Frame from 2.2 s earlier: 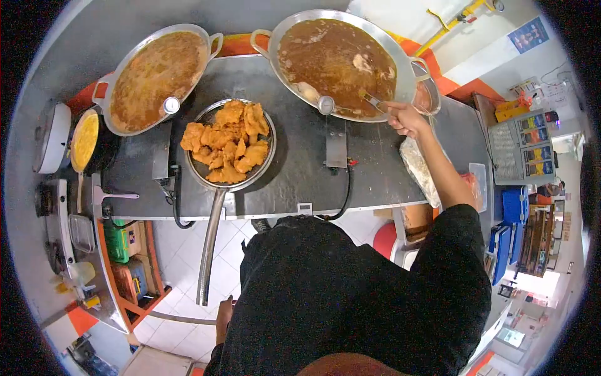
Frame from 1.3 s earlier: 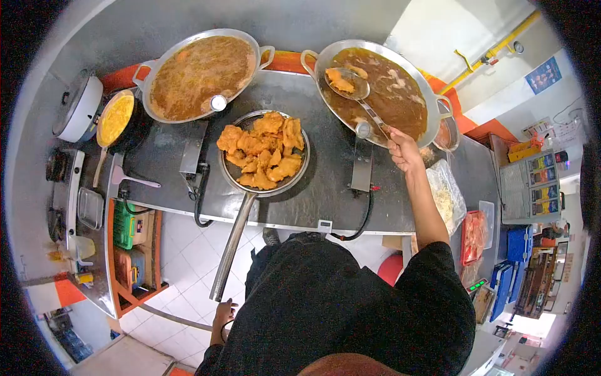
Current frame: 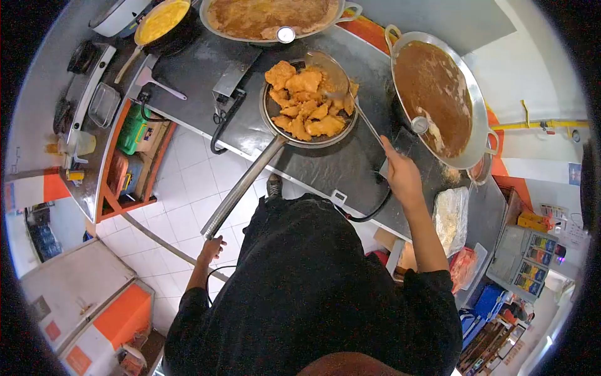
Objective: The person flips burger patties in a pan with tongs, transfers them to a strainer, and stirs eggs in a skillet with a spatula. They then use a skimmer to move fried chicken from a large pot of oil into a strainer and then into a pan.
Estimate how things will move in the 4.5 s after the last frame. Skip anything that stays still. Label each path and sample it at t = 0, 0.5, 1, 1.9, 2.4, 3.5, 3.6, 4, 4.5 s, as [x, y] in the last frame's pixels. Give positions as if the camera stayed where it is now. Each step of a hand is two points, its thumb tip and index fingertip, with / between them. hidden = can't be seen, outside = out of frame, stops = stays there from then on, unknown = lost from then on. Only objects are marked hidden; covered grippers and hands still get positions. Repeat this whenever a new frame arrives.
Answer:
metal mesh skimmer: [351, 101] [349, 108] [475, 118] [427, 92] [425, 100] [309, 125] stops
left hand: [221, 237]/[225, 246] [226, 239]/[231, 248] [229, 231]/[232, 240] [221, 239]/[223, 244] [208, 226]/[208, 232] [215, 266]/[222, 272] [214, 275]/[220, 281] [222, 296]/[224, 301] [194, 292]/[201, 295]
right hand: [391, 161]/[384, 138] [397, 172]/[391, 150] [481, 164]/[482, 154] [447, 129]/[441, 120] [445, 153]/[442, 142] [330, 192]/[333, 172] [334, 194]/[340, 178] [379, 182]/[376, 186] [353, 216]/[363, 210]

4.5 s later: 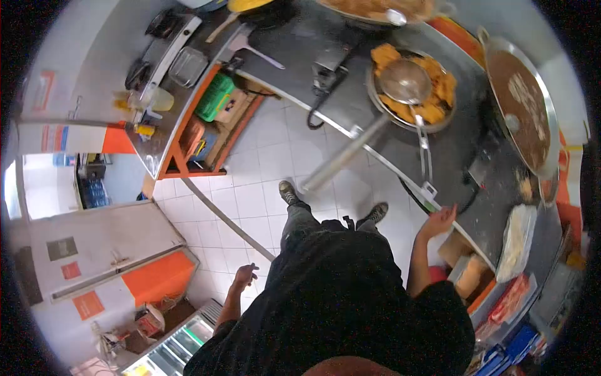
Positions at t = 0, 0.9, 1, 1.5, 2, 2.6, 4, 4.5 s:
lilac spatula: [255, 52] [250, 49] [245, 44] outside outside outside outside outside
skillet of scrambled eggs: [248, 5] [248, 5] [248, 5] outside outside outside stops
left hand: [253, 264]/[258, 270] [188, 110]/[194, 112] [188, 95]/[194, 97] [208, 35]/[214, 37] [215, 35]/[222, 36] [213, 31]/[219, 34] [217, 24]/[223, 28] [218, 24]/[223, 28]
right hand: [444, 209]/[454, 204] [267, 62]/[269, 57] [262, 59]/[263, 54] outside outside outside outside outside

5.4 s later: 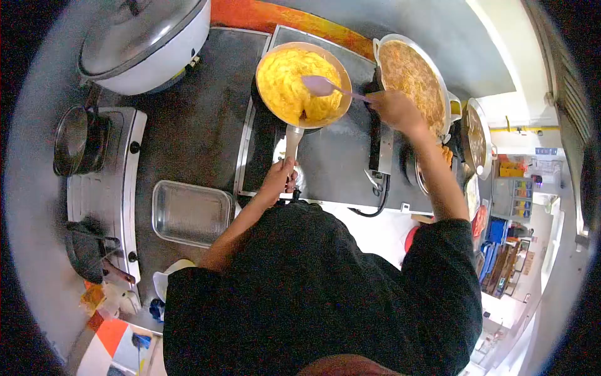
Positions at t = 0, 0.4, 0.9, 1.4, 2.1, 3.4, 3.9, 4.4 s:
lilac spatula: [338, 90] [334, 92] [323, 48] [297, 91] [354, 116] [326, 92] [355, 68] [338, 82]
left hand: [291, 159]/[296, 167] [290, 160]/[296, 169] [280, 203]/[277, 214] [280, 208]/[280, 211] [280, 205]/[274, 208] [294, 158]/[302, 163] [254, 174]/[256, 169] [250, 178]/[248, 168]
right hand: [380, 105]/[368, 98] [372, 102]/[368, 99] [348, 48]/[351, 42] [326, 71]/[319, 69] [398, 132]/[384, 118] [363, 98]/[364, 99] [375, 69]/[378, 74] [346, 84]/[352, 81]

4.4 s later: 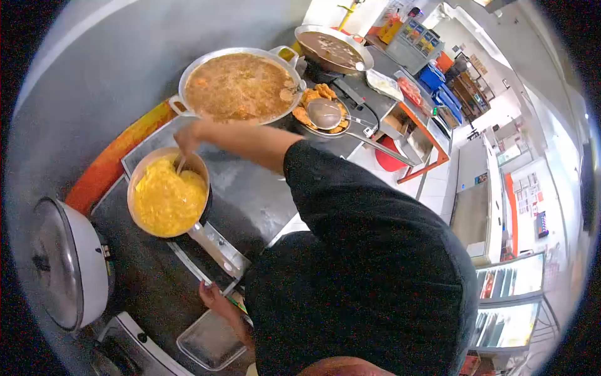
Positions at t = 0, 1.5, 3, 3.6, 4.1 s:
lilac spatula: [181, 164] [193, 178] [143, 209] [161, 194] [156, 195]
left hand: [212, 286]/[203, 281] [218, 258]/[222, 251] stops
right hand: [187, 159]/[189, 149] [207, 167]/[209, 164] [137, 175]/[137, 178] [186, 180]/[183, 174] [173, 181]/[171, 179]

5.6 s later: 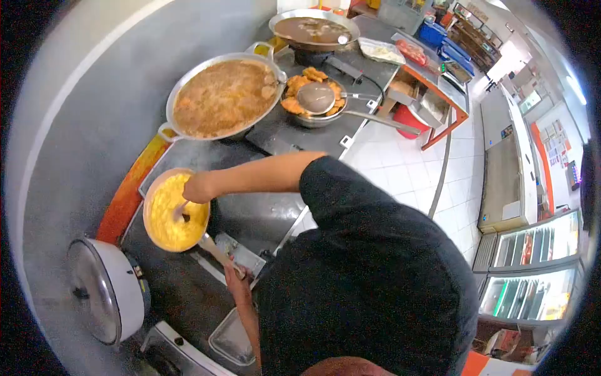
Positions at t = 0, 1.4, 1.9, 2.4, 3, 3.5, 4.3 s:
lilac spatula: [181, 208] [191, 222] [159, 182] [160, 227] [164, 220] [179, 212] [198, 219]
skillet of scrambled eggs: [177, 211] [172, 219] [171, 221] [171, 219] [171, 222] [173, 217] [177, 207]
left hand: [226, 265]/[232, 257] [227, 266]/[234, 258] [227, 266]/[234, 260] [226, 267]/[234, 262] [227, 266]/[234, 261] [227, 265]/[234, 258] [220, 231]/[228, 220]
right hand: [195, 199]/[196, 197] [203, 197]/[206, 194] [167, 163]/[170, 159] [151, 198]/[150, 201] [177, 207]/[179, 202] [195, 196]/[198, 192] [225, 228]/[226, 224]

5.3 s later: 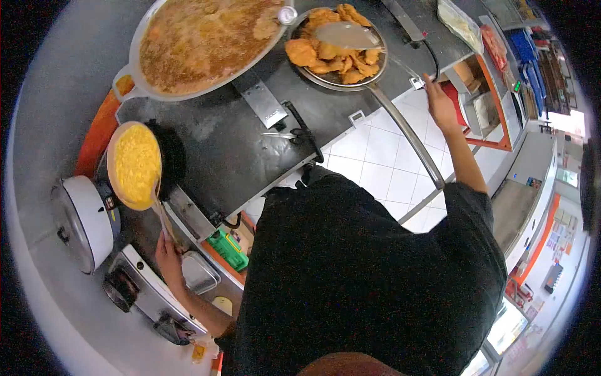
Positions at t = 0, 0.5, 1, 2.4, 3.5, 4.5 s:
metal mesh skimmer: [376, 47] outside outside outside outside outside
lilac spatula: [159, 207] [150, 222] [148, 223] [148, 223] [147, 224] [144, 228]
skillet of scrambled eggs: [134, 165] [123, 183] [117, 186] [116, 188] [116, 191] [114, 196]
left hand: [166, 237]/[165, 230] [166, 244]/[157, 236] [168, 246]/[159, 238] [166, 243]/[157, 234] [164, 243]/[155, 233] [159, 246]/[151, 236]
right hand: [433, 95]/[427, 76] [336, 20]/outside outside [273, 2]/[270, 8] outside outside

